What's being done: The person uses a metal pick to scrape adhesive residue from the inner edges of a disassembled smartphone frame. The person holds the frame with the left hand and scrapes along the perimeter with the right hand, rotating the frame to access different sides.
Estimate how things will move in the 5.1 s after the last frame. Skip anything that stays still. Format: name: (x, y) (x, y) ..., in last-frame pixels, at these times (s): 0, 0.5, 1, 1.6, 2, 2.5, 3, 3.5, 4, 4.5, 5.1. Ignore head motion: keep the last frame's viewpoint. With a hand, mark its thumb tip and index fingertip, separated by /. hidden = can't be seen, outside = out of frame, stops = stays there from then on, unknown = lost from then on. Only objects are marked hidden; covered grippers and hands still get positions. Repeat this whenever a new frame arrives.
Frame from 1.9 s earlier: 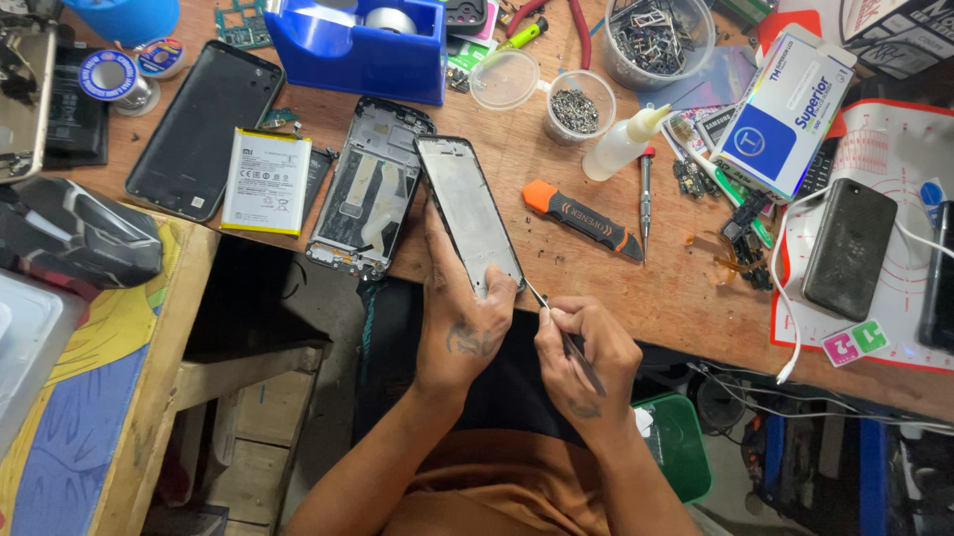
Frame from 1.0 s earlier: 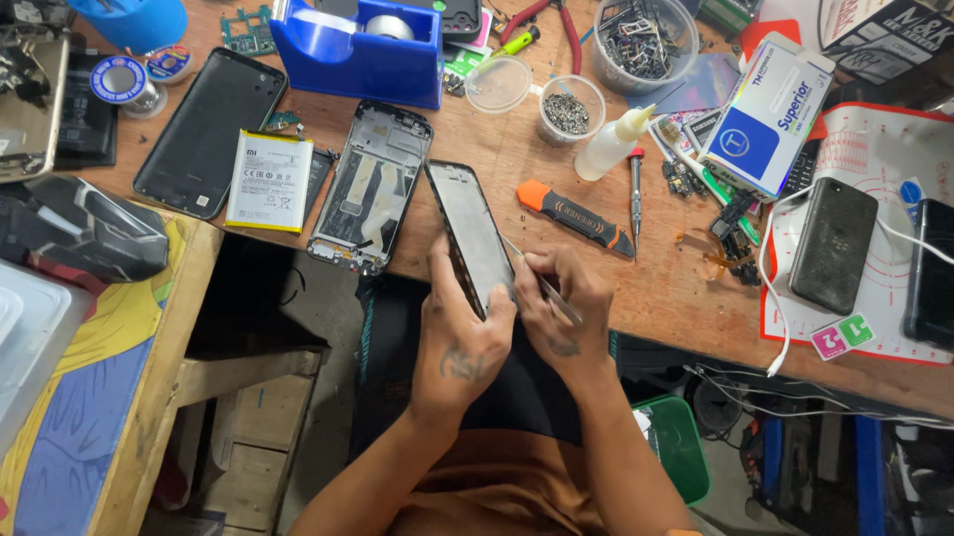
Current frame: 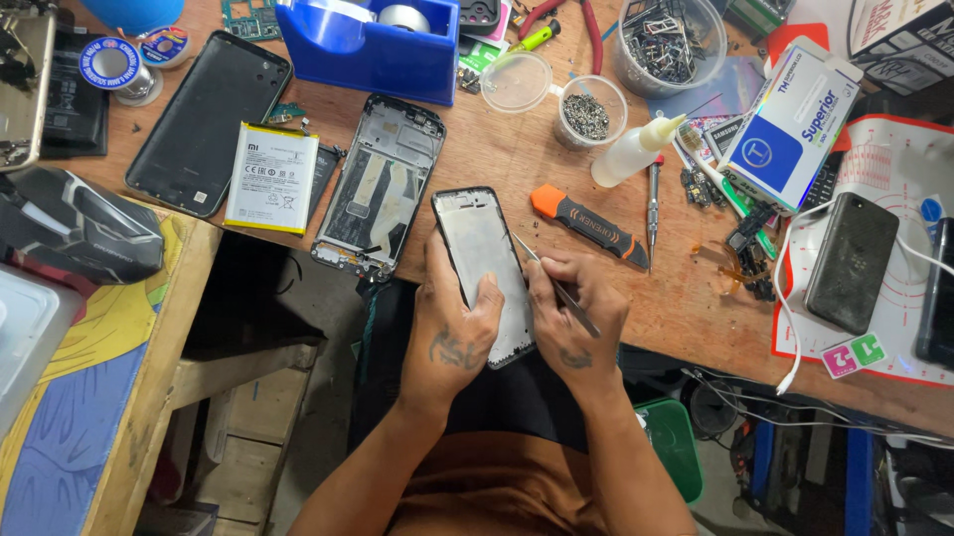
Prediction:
silver phone frame with black rim: (484, 274) (481, 275) (485, 276) (487, 276) (498, 303) (501, 306) (503, 315) (502, 315) (506, 311) (515, 303) (510, 295)
metal tweezers used as a pick: (556, 286) (558, 322) (551, 307) (573, 274) (571, 279) (573, 286) (569, 285) (569, 279) (565, 288) (566, 283) (566, 280)
left hand: (490, 274)/(449, 217) (487, 274)/(457, 227) (492, 277)/(458, 227) (489, 278)/(461, 230) (498, 309)/(469, 246) (502, 313)/(471, 245) (504, 324)/(473, 253) (504, 323)/(477, 252) (514, 326)/(487, 252) (515, 325)/(500, 241) (510, 311)/(500, 240)
right hand: (535, 265)/(547, 267) (541, 300)/(556, 308) (532, 282)/(548, 290) (543, 266)/(545, 248) (531, 268)/(542, 269) (541, 275)/(553, 279) (506, 306)/(538, 279) (536, 264)/(546, 269) (533, 274)/(539, 272) (541, 271)/(548, 271) (538, 270)/(548, 271)

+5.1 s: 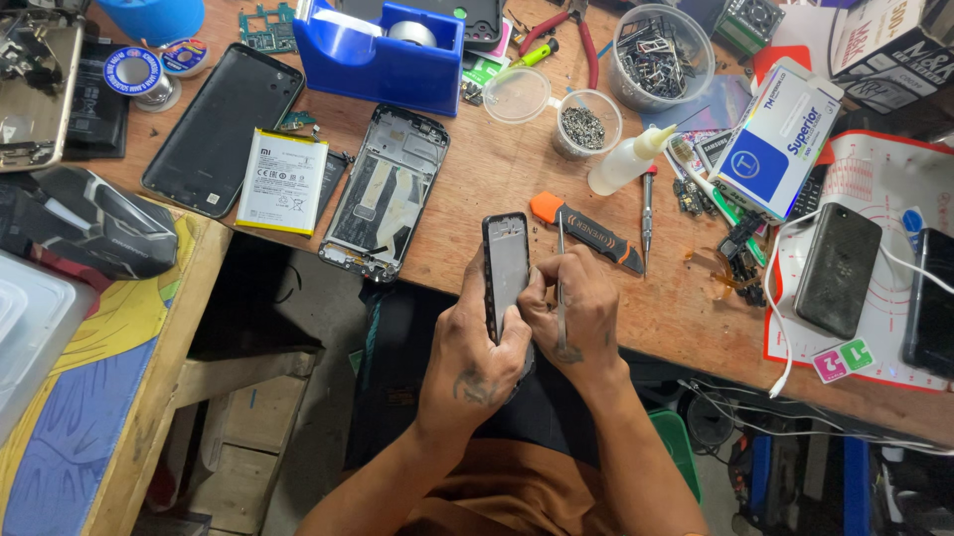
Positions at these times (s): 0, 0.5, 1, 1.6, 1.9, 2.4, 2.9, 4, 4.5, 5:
silver phone frame with black rim: (508, 295) (503, 292) (497, 288) (494, 286) (494, 284) (496, 283) (495, 284) (497, 294) (503, 311) (505, 319)
metal tweezers used as a pick: (562, 283) (563, 295) (576, 326) (557, 296) (559, 298) (551, 304) (548, 300) (560, 270) (547, 267) (549, 273)
left hand: (509, 310)/(500, 242) (504, 304)/(487, 233) (500, 293)/(485, 228) (496, 287)/(449, 207) (495, 281)/(438, 192) (494, 282)/(439, 195) (495, 284)/(444, 199) (492, 301)/(446, 207) (501, 325)/(470, 217) (502, 332)/(470, 220)
right hand: (535, 273)/(544, 274) (534, 287)/(544, 282) (542, 313)/(549, 311) (528, 295)/(530, 276) (541, 289)/(536, 254) (538, 286)/(543, 284) (534, 282)/(539, 280) (533, 252)/(531, 242) (522, 249)/(526, 245) (527, 266)/(536, 264)

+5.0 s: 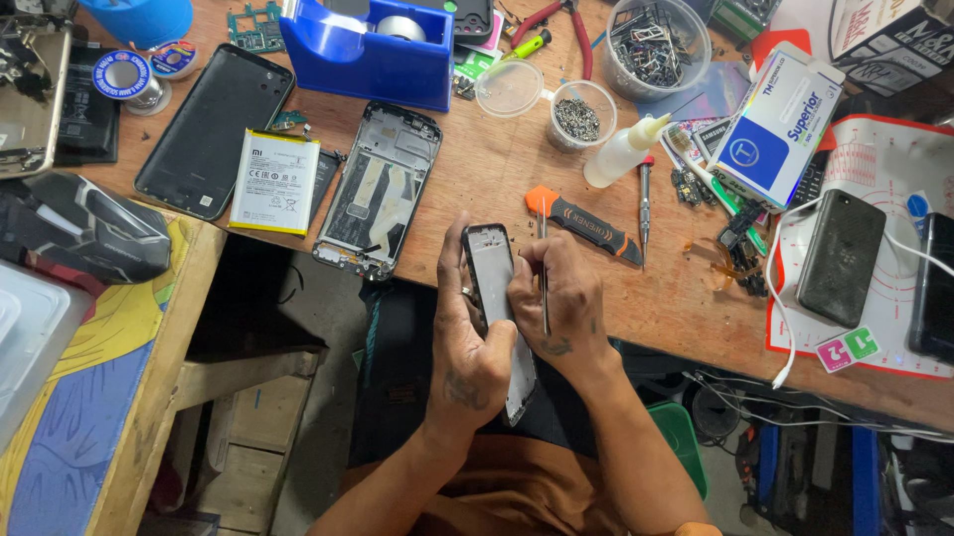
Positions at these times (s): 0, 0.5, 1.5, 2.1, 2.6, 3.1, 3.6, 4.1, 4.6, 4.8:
silver phone frame with black rim: (498, 316) (501, 319) (494, 323) (498, 338) (508, 329) (504, 335) (500, 336) (506, 338) stops
metal tweezers used as a pick: (543, 268) (578, 275) (587, 283) (551, 272) (551, 275) (550, 275) (560, 271) stops
left hand: (494, 329)/(460, 215) (493, 323)/(453, 216) (484, 323)/(444, 221) (493, 349)/(454, 232) (510, 352)/(500, 242) (506, 348)/(494, 235) (498, 343)/(481, 237) (509, 349)/(496, 238) (514, 357)/(513, 242) (513, 357)/(511, 244)
right hand: (520, 261)/(530, 259) (560, 263)/(562, 277) (553, 276)/(563, 271) (522, 259)/(522, 256) (519, 263)/(528, 256) (525, 264)/(535, 264) (530, 260)/(536, 252) (527, 260)/(525, 258) (531, 263)/(542, 265) (531, 264)/(542, 266)

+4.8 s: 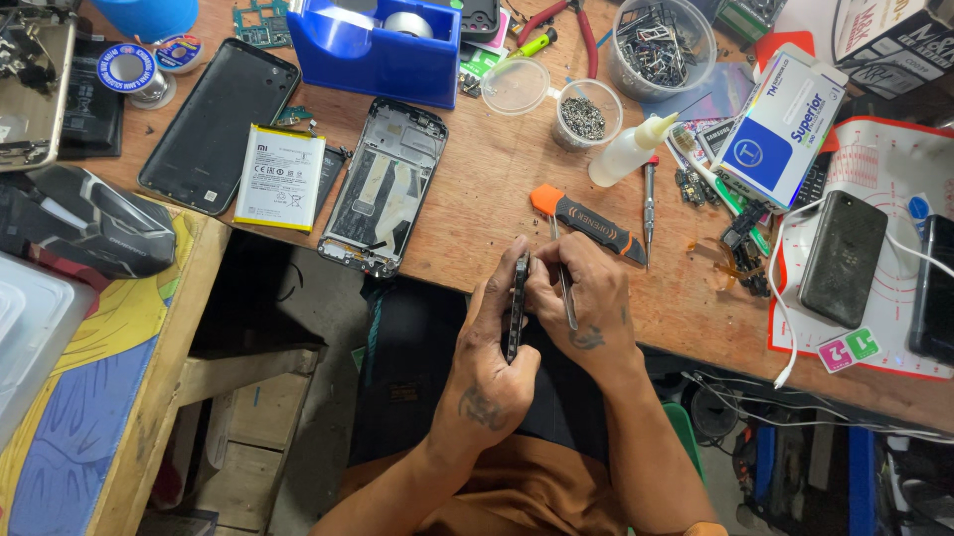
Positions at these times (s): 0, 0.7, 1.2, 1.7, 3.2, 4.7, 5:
silver phone frame with black rim: (514, 331) (512, 336) (511, 339) (513, 345) (491, 348) (488, 357) (489, 356)
metal tweezers used as a pick: (563, 275) (563, 278) (576, 278) (582, 269) (544, 321) (578, 309) (580, 319)
left hand: (517, 353)/(515, 240) (510, 356)/(506, 241) (509, 338)/(504, 236) (503, 339)/(522, 270) (482, 335)/(495, 296) (474, 346)/(502, 300) (477, 345)/(504, 301)
right hand: (534, 261)/(545, 264) (539, 269)/(548, 265) (549, 265)/(551, 264) (558, 259)/(549, 242) (533, 301)/(531, 291) (573, 299)/(556, 291) (576, 311)/(560, 306)

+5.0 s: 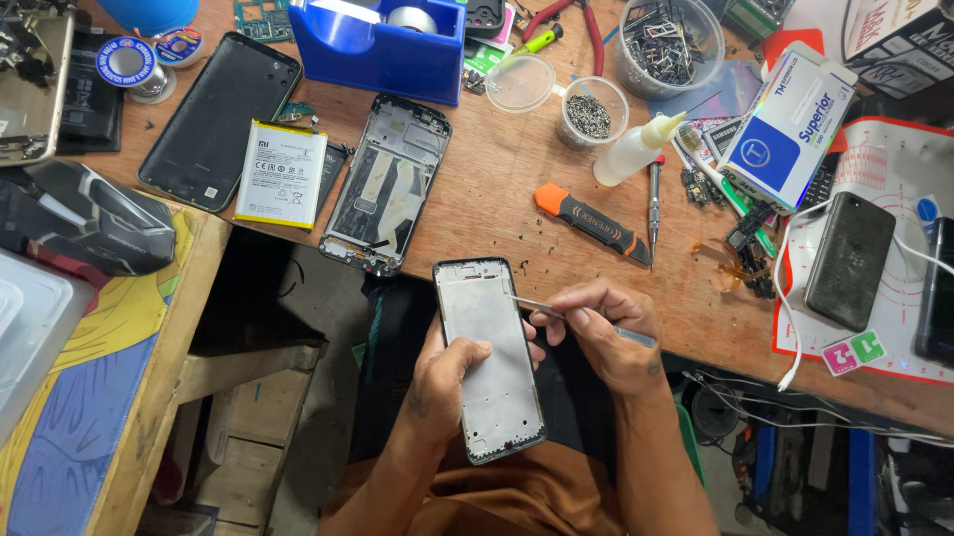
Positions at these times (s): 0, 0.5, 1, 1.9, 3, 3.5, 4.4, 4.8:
silver phone frame with black rim: (489, 357) (487, 355) (497, 371) (515, 350) (481, 297) (442, 288) (347, 316) (345, 319)
metal tweezers used as a pick: (581, 320) (613, 359) (557, 301) (571, 309) (637, 324) (570, 237) (505, 356) (496, 240)
left hand: (477, 346)/(504, 302) (476, 340)/(498, 296) (494, 368)/(505, 301) (517, 371)/(514, 290) (481, 296)/(483, 229) (447, 298)/(465, 246) (362, 333)/(359, 249) (357, 332)/(367, 251)
right hand: (577, 313)/(561, 307) (624, 355)/(603, 343) (532, 287)/(533, 272) (542, 284)/(551, 284) (635, 287)/(615, 308) (508, 293)/(553, 229) (471, 374)/(457, 332) (451, 285)/(472, 215)

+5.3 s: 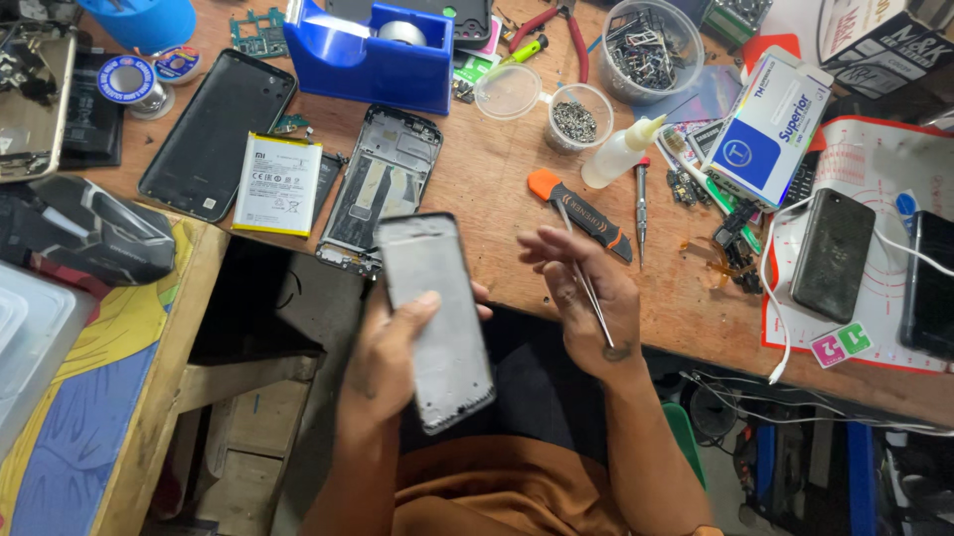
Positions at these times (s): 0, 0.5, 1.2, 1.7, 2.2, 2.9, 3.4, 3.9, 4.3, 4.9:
silver phone frame with black rim: (434, 320) (503, 340) (460, 306) (469, 312) (480, 321) (444, 299) stops
metal tweezers used as a pick: (586, 277) (594, 257) (597, 262) (589, 270) (581, 276) (582, 335) (577, 335) (575, 336) (569, 337) (567, 337)
left hand: (429, 293)/(456, 260) (456, 280)/(531, 287) (539, 292)/(480, 225) (539, 293)/(486, 227) (536, 305)/(500, 235) (530, 308)/(479, 232) (524, 302)/(480, 231) stops
right hand: (551, 270)/(547, 237) (540, 258)/(548, 236) (552, 259)/(559, 247) (543, 269)/(549, 259) (542, 276)/(550, 269) (563, 308)/(560, 298) (558, 308)/(555, 299) (559, 308)/(554, 304) (554, 310)/(551, 304) (551, 311)/(548, 306)

